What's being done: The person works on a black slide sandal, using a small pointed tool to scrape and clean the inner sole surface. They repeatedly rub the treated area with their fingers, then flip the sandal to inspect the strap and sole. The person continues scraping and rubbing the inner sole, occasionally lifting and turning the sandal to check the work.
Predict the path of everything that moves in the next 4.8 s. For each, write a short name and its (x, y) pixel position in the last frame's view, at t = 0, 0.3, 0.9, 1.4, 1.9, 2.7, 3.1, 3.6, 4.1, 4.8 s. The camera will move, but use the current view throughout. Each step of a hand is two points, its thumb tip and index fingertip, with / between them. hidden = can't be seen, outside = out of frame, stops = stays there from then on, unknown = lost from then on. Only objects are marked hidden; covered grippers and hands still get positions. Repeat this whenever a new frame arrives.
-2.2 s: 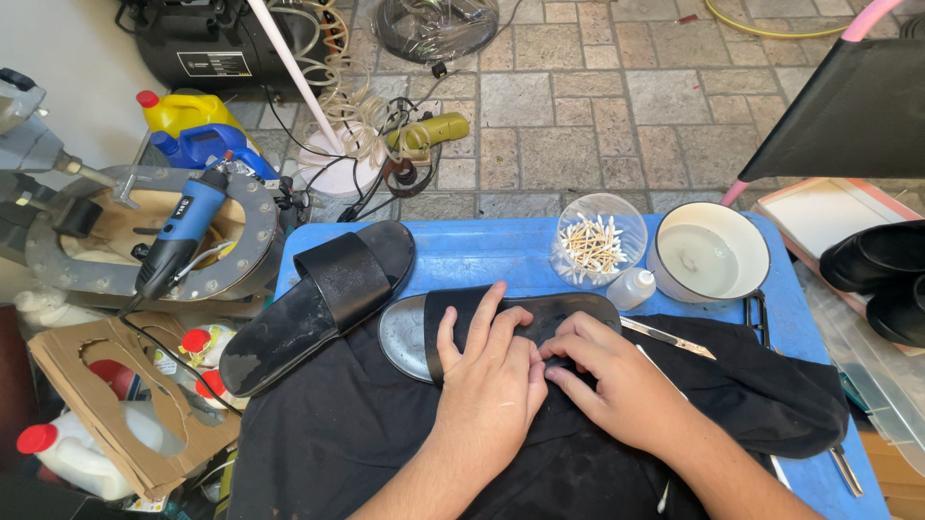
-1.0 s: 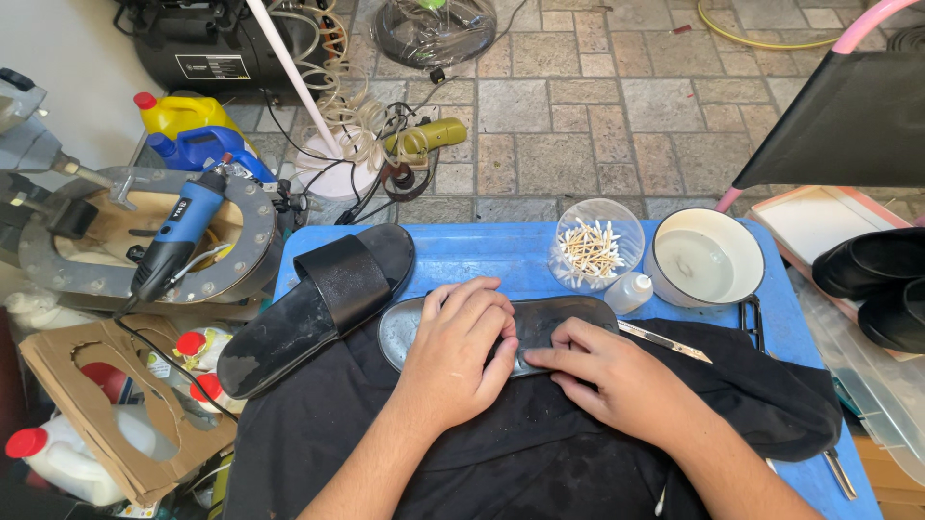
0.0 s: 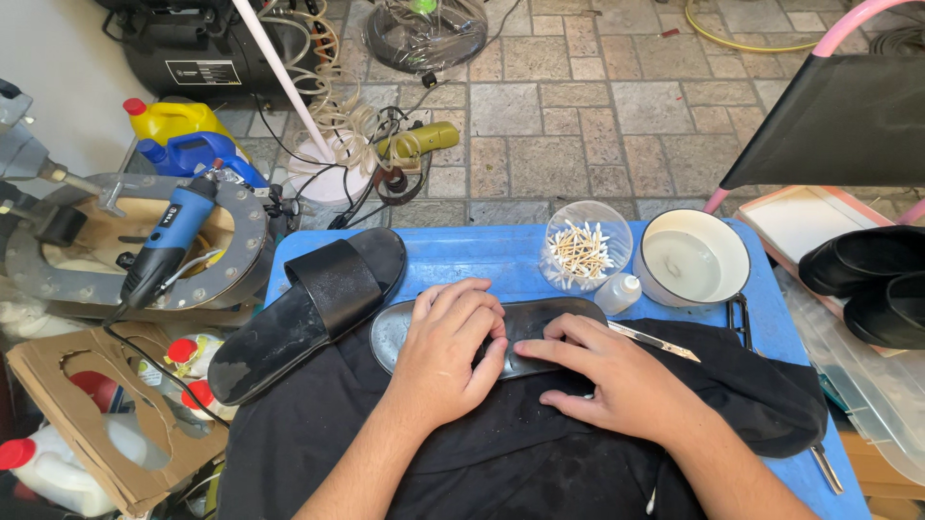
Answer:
left hand: (500, 344)/(494, 332) (502, 343)/(493, 335) (502, 343)/(495, 331) (502, 343)/(495, 330) (506, 352)/(499, 342) (489, 340)/(467, 292) (504, 317)/(488, 276) stops
right hand: (550, 403)/(533, 365) (547, 394)/(551, 371) (544, 384)/(544, 368) (546, 375)/(548, 360) (550, 371)/(552, 359) (563, 391)/(558, 375) (542, 399)/(538, 384) (537, 405)/(537, 389) (541, 404)/(542, 388) (547, 403)/(549, 389)

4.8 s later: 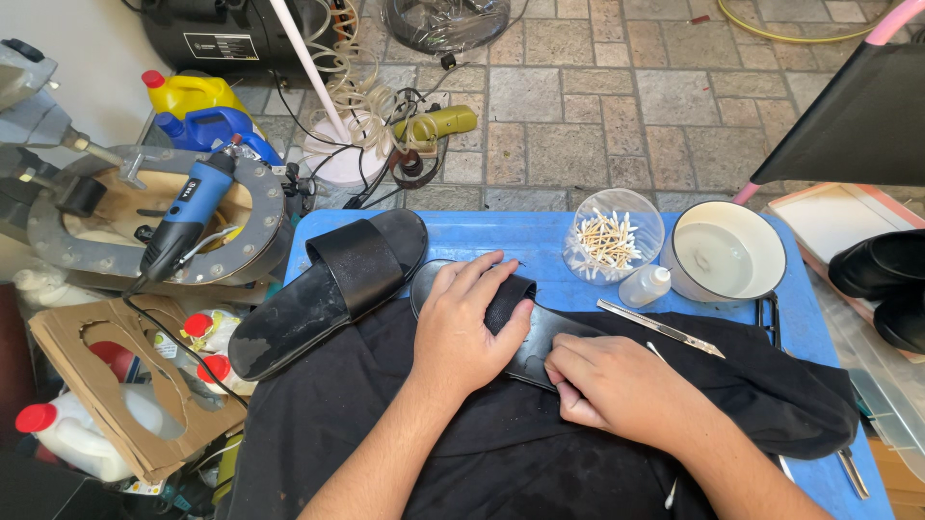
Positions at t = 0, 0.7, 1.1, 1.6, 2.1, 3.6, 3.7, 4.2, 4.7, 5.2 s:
left hand: (527, 307)/(512, 264) (543, 392)/(534, 363) (559, 393)/(555, 381) (549, 386)/(544, 380) (548, 383)/(546, 374) (551, 400)/(555, 383) (553, 400)/(557, 390) (557, 397)/(544, 385) (561, 401)/(562, 396) (561, 398)/(553, 390)
right hand: (566, 394)/(568, 380) (563, 396)/(569, 377) (562, 397)/(570, 377) (575, 387)/(576, 373) (574, 393)/(567, 373) (583, 378)/(584, 374) (590, 376)/(597, 374) (605, 393)/(644, 392) (629, 399)/(654, 376) (611, 389)/(617, 354)

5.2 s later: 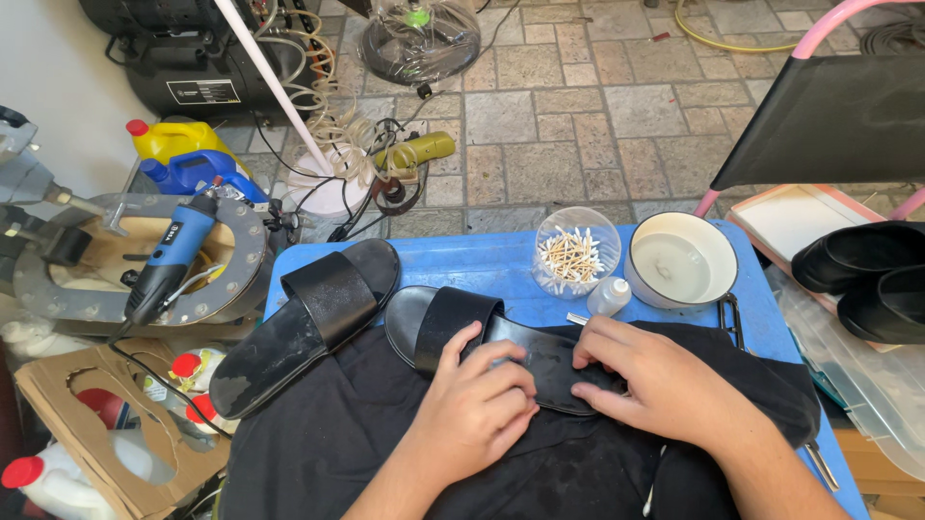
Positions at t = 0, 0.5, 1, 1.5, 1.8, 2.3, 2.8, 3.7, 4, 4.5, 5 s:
black slide sandal: (506, 351) (511, 380) (509, 352) (512, 350) (515, 346) (511, 343) stops
left hand: (532, 410)/(523, 403) (469, 369)/(451, 307) (484, 351)/(442, 300) (483, 350)/(488, 313) (488, 357)/(487, 316) (491, 357)/(490, 322) (488, 354)/(489, 323) (478, 336)/(488, 319) (485, 353)/(490, 324) (487, 351)/(491, 325) (483, 347)/(488, 317)
right hand: (580, 398)/(584, 364) (574, 376)/(591, 376) (547, 383)/(535, 331) (537, 398)/(521, 367) (539, 392)/(526, 362) (531, 400)/(523, 366) (527, 405)/(516, 371) (520, 412)/(511, 370) (529, 396)/(517, 362) stops

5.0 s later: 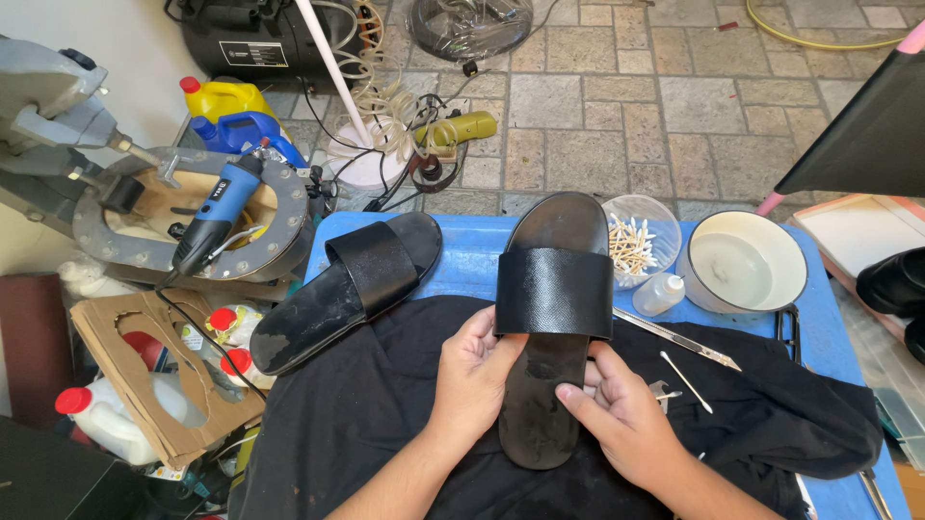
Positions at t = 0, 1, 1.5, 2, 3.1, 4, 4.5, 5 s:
black slide sandal: (549, 332) (548, 334) (542, 339) (545, 340) (536, 338) (548, 332) (555, 367) (536, 383)
left hand: (524, 334)/(530, 304) (529, 358)/(534, 320) (526, 362)/(531, 331) (529, 368)/(538, 324) (535, 349)/(533, 322) (523, 320)/(529, 312) (525, 341)/(534, 338) (504, 364)/(519, 345)
right hand: (564, 392)/(552, 351) (565, 392)/(553, 349) (563, 395)/(549, 352) (569, 392)/(555, 345) (562, 391)/(549, 345) (560, 403)/(555, 350) (577, 401)/(582, 334) (618, 355)/(622, 292)

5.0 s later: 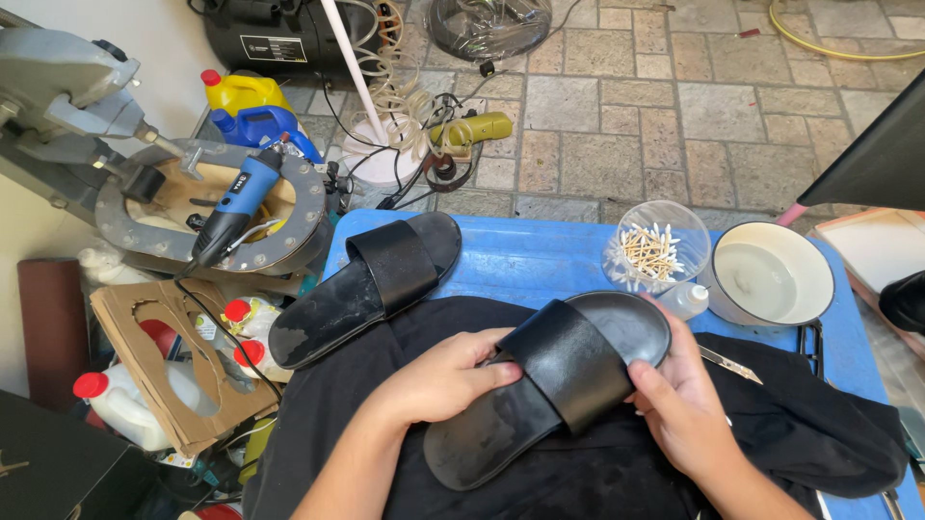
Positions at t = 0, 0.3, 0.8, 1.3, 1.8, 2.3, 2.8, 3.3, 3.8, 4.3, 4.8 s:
left hand: (519, 363)/(535, 346) (525, 337)/(519, 345) (520, 333)/(506, 353) (513, 354)/(506, 358) (507, 349)/(495, 347) (506, 342)/(500, 338) (494, 350)/(500, 336) (493, 352)/(501, 338) (497, 352)/(505, 339) (495, 348)/(493, 333) (513, 344)/(505, 338)
right hand: (634, 360)/(639, 298) (633, 353)/(646, 300) (635, 351)/(645, 306) (629, 356)/(640, 314) (630, 359)/(643, 319) (631, 362)/(649, 329) stops

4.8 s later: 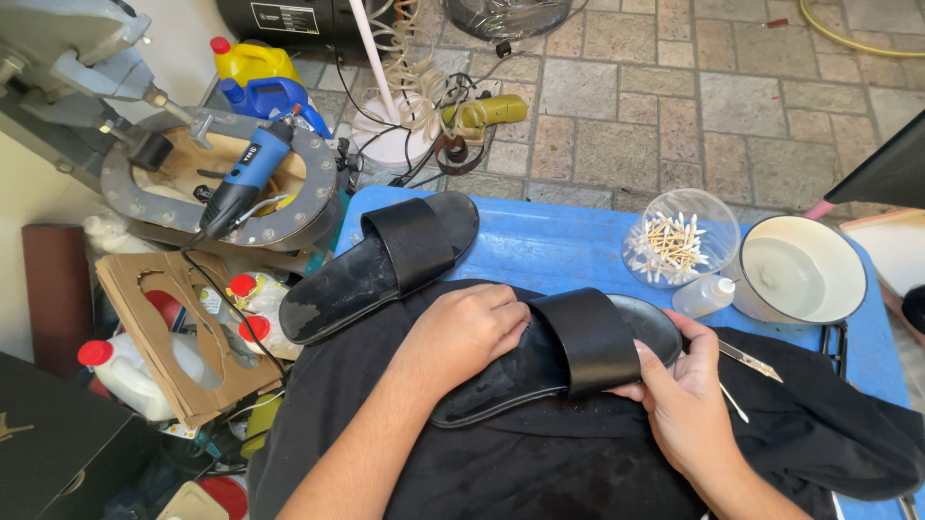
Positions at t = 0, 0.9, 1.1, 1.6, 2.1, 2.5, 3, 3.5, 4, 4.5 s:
left hand: (525, 328)/(517, 322) (516, 323)/(509, 319) (517, 326)/(509, 319) (520, 334)/(527, 319) (530, 327)/(523, 319) (524, 327)/(522, 322) (524, 322)/(524, 321) (524, 335)/(517, 325) (532, 334)/(515, 335) (503, 309)/(492, 318)

